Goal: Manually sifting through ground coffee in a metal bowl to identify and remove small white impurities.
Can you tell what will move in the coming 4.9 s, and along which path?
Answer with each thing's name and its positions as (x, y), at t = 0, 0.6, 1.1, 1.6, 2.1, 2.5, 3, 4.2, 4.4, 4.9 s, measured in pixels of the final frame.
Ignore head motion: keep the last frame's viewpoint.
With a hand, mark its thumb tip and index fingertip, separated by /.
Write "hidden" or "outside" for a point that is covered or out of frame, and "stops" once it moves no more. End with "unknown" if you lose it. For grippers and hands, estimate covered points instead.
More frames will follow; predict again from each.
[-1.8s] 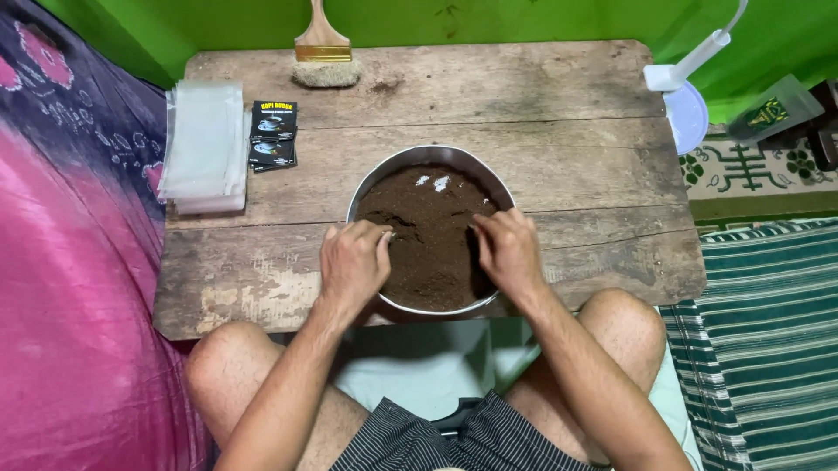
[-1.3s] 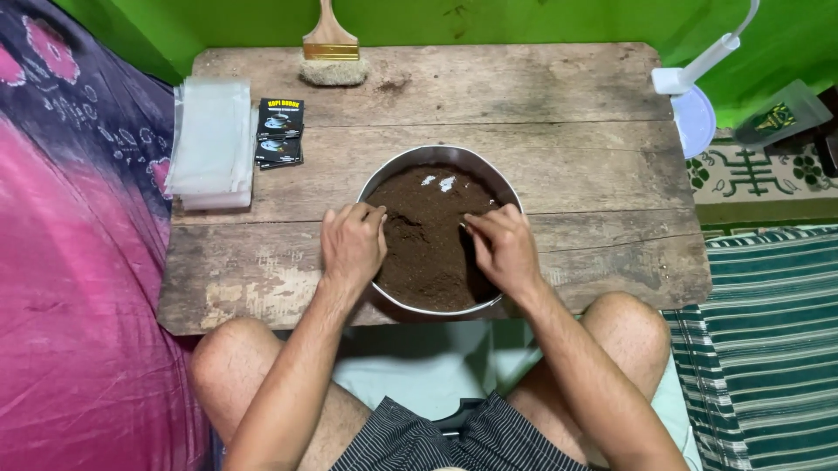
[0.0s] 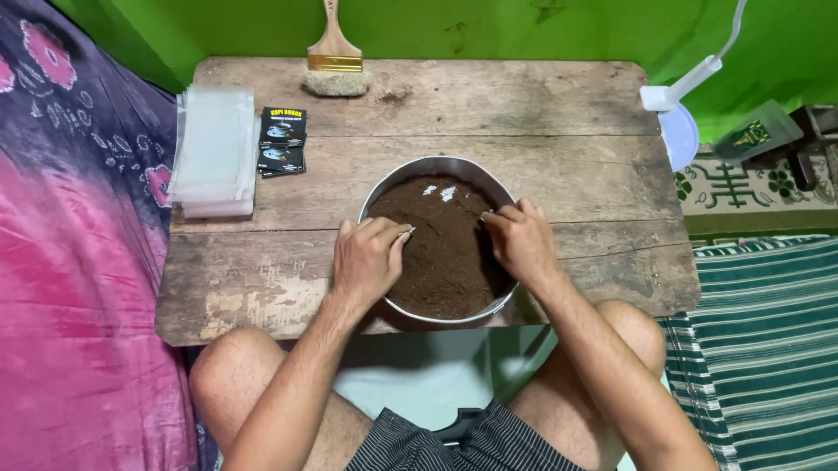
small plastic spoon: (410, 230) (410, 230) (411, 231) (422, 251) (439, 265) (430, 240) (421, 257) (418, 268) (419, 253) (408, 246)
small plastic spoon: (484, 216) (479, 214) (484, 220) (465, 234) (454, 244) (473, 242) (470, 238) (452, 265) (455, 259) (456, 244)
left hand: (401, 238)/(407, 233) (403, 239)/(408, 233) (405, 241)/(411, 235) (414, 251)/(419, 250) (429, 261)/(433, 262) (421, 244)/(423, 244) (418, 259)/(419, 257) (410, 262)/(412, 261) (412, 252)/(413, 251) (400, 248)/(402, 245)
right hand: (491, 224)/(485, 220) (487, 212)/(480, 207) (493, 220)/(485, 213) (474, 238)/(468, 233) (466, 248)/(458, 244) (488, 246)/(483, 239) (475, 244)/(464, 227) (467, 260)/(467, 256) (469, 251)/(469, 247) (470, 244)/(467, 240)

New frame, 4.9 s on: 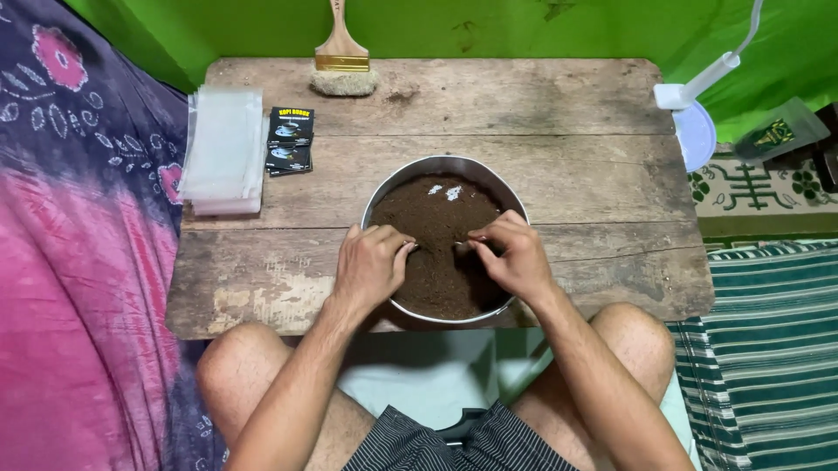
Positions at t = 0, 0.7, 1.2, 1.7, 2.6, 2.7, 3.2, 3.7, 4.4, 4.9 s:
small plastic spoon: (414, 247) (400, 239) (388, 238) (379, 231) (382, 230) (384, 229) (397, 238) (407, 247) stops
small plastic spoon: (462, 246) (425, 245) (431, 215) (421, 224) (420, 268) (418, 292) (459, 270) (491, 255) (504, 251) (485, 237)
left hand: (406, 249)/(408, 246) (393, 242)/(397, 239) (383, 240)/(386, 236) (376, 232)/(378, 229) (378, 232)/(380, 229) (381, 234)/(382, 230) (394, 243)/(397, 239) (403, 251)/(406, 248) stops
right hand: (476, 245)/(474, 241) (440, 240)/(437, 236) (444, 216)/(441, 210) (433, 223)/(433, 219) (437, 262)/(435, 259) (428, 288)/(428, 285) (472, 265)/(472, 263) (506, 254)/(505, 252) (517, 245)/(516, 243) (503, 231)/(502, 229)

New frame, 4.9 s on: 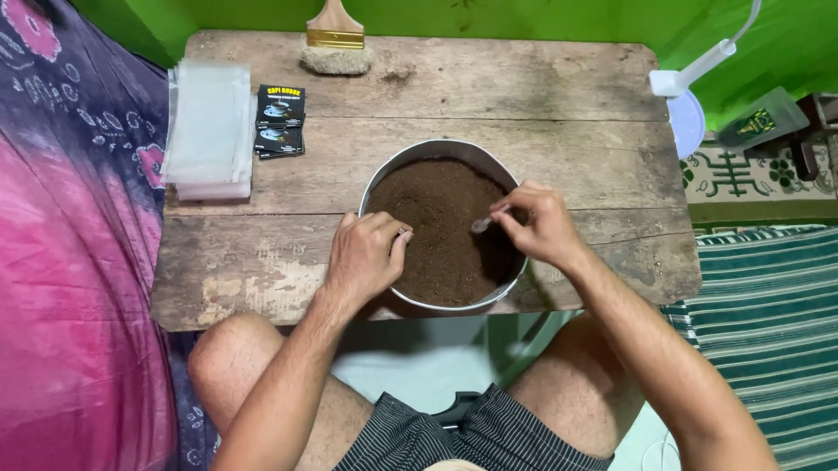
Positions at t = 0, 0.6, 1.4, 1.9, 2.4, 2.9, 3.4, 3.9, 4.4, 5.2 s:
small plastic spoon: (482, 224) (456, 238) (434, 247) (437, 216) (435, 188) (439, 201) (467, 195) (484, 195) (466, 183) (463, 193)
right hand: (500, 218)/(499, 215) (471, 225)/(468, 225) (447, 238)/(447, 236) (454, 207)/(452, 203) (450, 185)/(448, 179) (453, 196)/(451, 190) (481, 191)/(480, 185) (496, 193)/(495, 188) (476, 190)/(473, 184) (473, 201)/(471, 203)

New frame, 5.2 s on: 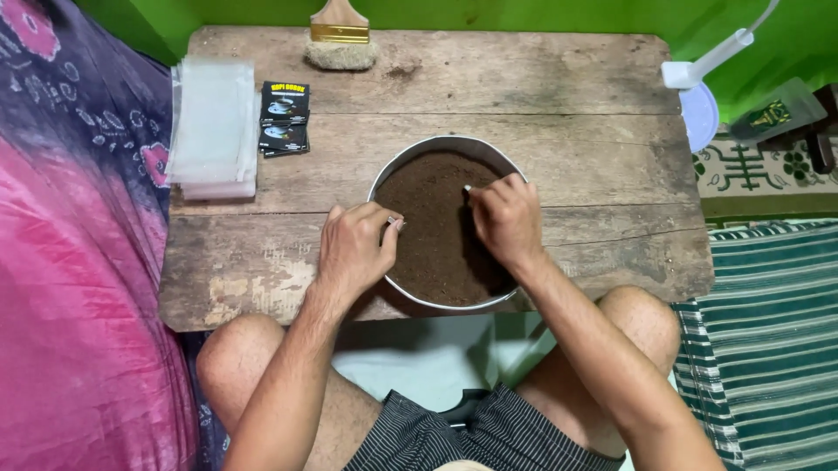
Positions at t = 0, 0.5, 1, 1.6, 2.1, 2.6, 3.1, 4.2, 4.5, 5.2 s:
small plastic spoon: (467, 190) (476, 225) (496, 220) (469, 238) (451, 224) (430, 214) (410, 238) (415, 233) (400, 237) (449, 260)
right hand: (477, 198)/(475, 200) (483, 237)/(483, 238) (507, 231)/(515, 238) (482, 250)/(491, 257) (454, 238)/(460, 242) (440, 227)/(438, 226) (425, 251)/(424, 251) (431, 229)/(429, 223) (417, 231)/(413, 224) (467, 244)/(463, 241)

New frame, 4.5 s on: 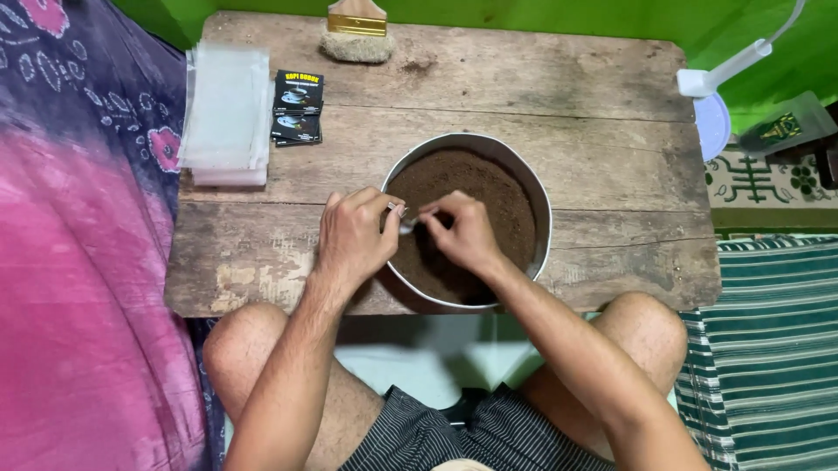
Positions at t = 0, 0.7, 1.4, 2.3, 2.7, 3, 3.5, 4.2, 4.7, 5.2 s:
small plastic spoon: (397, 208) (406, 217) (422, 229) (421, 217) hidden hidden hidden hidden (418, 209) (418, 199)
small plastic spoon: (409, 226) (457, 251) (491, 233) (494, 218) hidden hidden hidden (476, 235) (482, 212) (482, 204)
left hand: (393, 212)/(398, 207) (404, 220)/(408, 217) (418, 236)/(421, 234) (415, 222)/(416, 223) (418, 223)/(418, 224) (405, 223)/(404, 224) (425, 239)/(425, 238) (430, 236)/(434, 235) (415, 212)/(418, 211) (415, 201)/(420, 201)
right hand: (425, 221)/(422, 214) (475, 237)/(471, 234) (509, 228)/(507, 225) (503, 219)/(498, 217) (497, 223)/(494, 222) (503, 229)/(502, 226) (488, 241)/(487, 240) (484, 239)/(479, 236) (499, 214)/(492, 211) (495, 205)/(492, 205)

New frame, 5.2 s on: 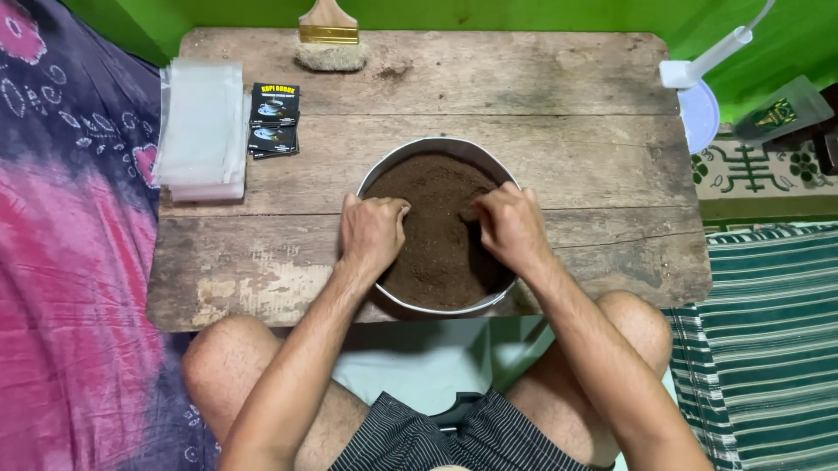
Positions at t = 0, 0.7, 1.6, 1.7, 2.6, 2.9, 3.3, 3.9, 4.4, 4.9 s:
small plastic spoon: (405, 209) (413, 202) (413, 208) (403, 198) (409, 212) hidden hidden hidden (411, 268) hidden
small plastic spoon: (469, 212) (463, 187) (446, 158) (429, 178) (482, 175) (482, 208) (496, 230) (497, 245) (497, 256) hidden
left hand: (402, 211)/(406, 211) (408, 206)/(413, 204) (407, 211)/(410, 209) (399, 200)/(403, 198) (404, 214)/(404, 213) (378, 209)/(377, 211) (385, 226)/(382, 230) (408, 263)/(402, 268) (405, 260)/(401, 264) (424, 270)/(422, 275)
right hand: (482, 212)/(479, 212) (466, 199)/(463, 201) (459, 166)/(454, 164) (442, 190)/(435, 188) (489, 184)/(485, 184) (493, 209)/(495, 211) (511, 226)/(512, 227) (497, 267)/(497, 260) (512, 258)/(511, 256) (490, 273)/(488, 273)

